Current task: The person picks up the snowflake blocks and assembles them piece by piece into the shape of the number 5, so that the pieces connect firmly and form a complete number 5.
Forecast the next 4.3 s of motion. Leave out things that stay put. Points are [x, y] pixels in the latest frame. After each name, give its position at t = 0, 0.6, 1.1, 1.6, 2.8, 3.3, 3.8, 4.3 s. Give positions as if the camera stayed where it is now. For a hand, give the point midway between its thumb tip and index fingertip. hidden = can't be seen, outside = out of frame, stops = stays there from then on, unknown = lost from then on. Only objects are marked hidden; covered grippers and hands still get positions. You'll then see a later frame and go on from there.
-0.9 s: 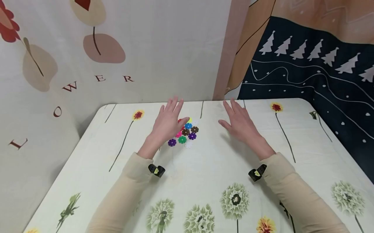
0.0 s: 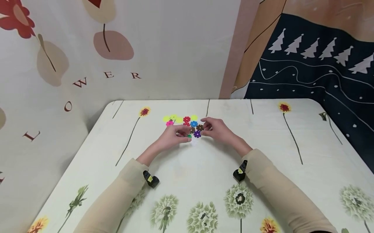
purple snowflake block: [198, 134] [197, 134] [197, 134] [196, 132] [212, 123] [215, 122] stops
white snowflake block: [195, 142] [195, 142] [195, 142] [195, 142] [198, 132] [206, 125] [208, 121] [211, 121]
left hand: [187, 134] [189, 140] [188, 141] [187, 142] [191, 131] [198, 122] [201, 120] [204, 119]
right hand: [196, 127] [192, 133] [192, 134] [192, 132] [210, 122] [213, 120] stops

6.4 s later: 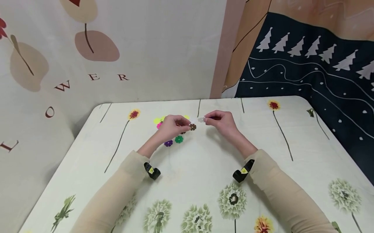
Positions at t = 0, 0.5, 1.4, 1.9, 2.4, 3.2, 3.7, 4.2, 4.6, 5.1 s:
green snowflake block: [179, 138] [180, 139] [179, 139] [181, 139] [190, 129] [194, 123] [194, 123] [193, 126] [194, 126] [195, 124]
left hand: [185, 127] [175, 140] [176, 140] [177, 137] [184, 128] [187, 121] [187, 121] [187, 124] [188, 124] [188, 121]

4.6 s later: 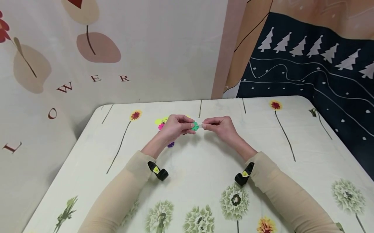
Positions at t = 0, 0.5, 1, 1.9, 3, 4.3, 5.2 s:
white snowflake block: [201, 126] [203, 123] [205, 124] [209, 124] stops
green snowflake block: [196, 126] [197, 124] [199, 125] [202, 124] stops

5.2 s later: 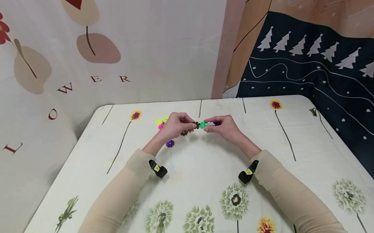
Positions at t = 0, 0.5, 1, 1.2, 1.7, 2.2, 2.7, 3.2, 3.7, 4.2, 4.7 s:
green snowflake block: [203, 125] [202, 127] [204, 125] [204, 126] [207, 127] [210, 129] [213, 130] stops
brown snowflake block: [197, 125] [198, 126] [199, 126] [199, 126] [201, 128] [201, 128] [206, 126] stops

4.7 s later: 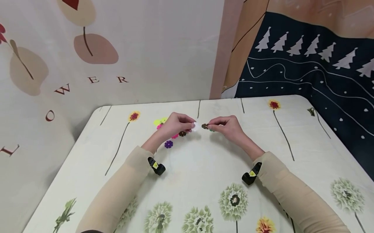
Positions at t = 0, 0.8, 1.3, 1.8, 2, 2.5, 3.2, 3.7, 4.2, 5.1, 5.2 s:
green snowflake block: [212, 131] [210, 134] [210, 135] [211, 133] [211, 132] [210, 135] [208, 139] [209, 140] [210, 138] [210, 134] [211, 133]
white snowflake block: [196, 127] [196, 131] [196, 132] [198, 130] [198, 128] [200, 123] [202, 127] [203, 128] [207, 126] [209, 121] [210, 120]
left hand: [190, 125] [193, 130] [193, 130] [195, 128] [195, 125] [193, 122] [195, 125] [191, 124] [169, 137] [164, 145] [163, 146]
right hand: [203, 126] [201, 130] [200, 131] [201, 129] [201, 127] [203, 124] [201, 124] [201, 126] [205, 124] [208, 120] [209, 120]

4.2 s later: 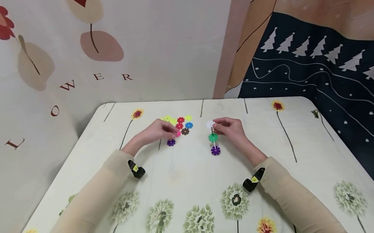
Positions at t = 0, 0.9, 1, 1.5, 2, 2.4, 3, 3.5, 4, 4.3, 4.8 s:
purple snowflake block: [216, 150] [212, 146] [213, 146] [213, 146] [212, 147] [210, 149] [208, 149] [208, 150] [208, 153] [211, 155] [212, 151]
purple snowflake block: [171, 142] [171, 142] [170, 143] [172, 142] [188, 131] [198, 125] [200, 123] [200, 124] stops
left hand: [172, 135] [167, 144] [165, 144] [167, 140] [182, 130] [190, 124] [191, 123] [192, 125] [193, 128] [194, 131] [194, 128]

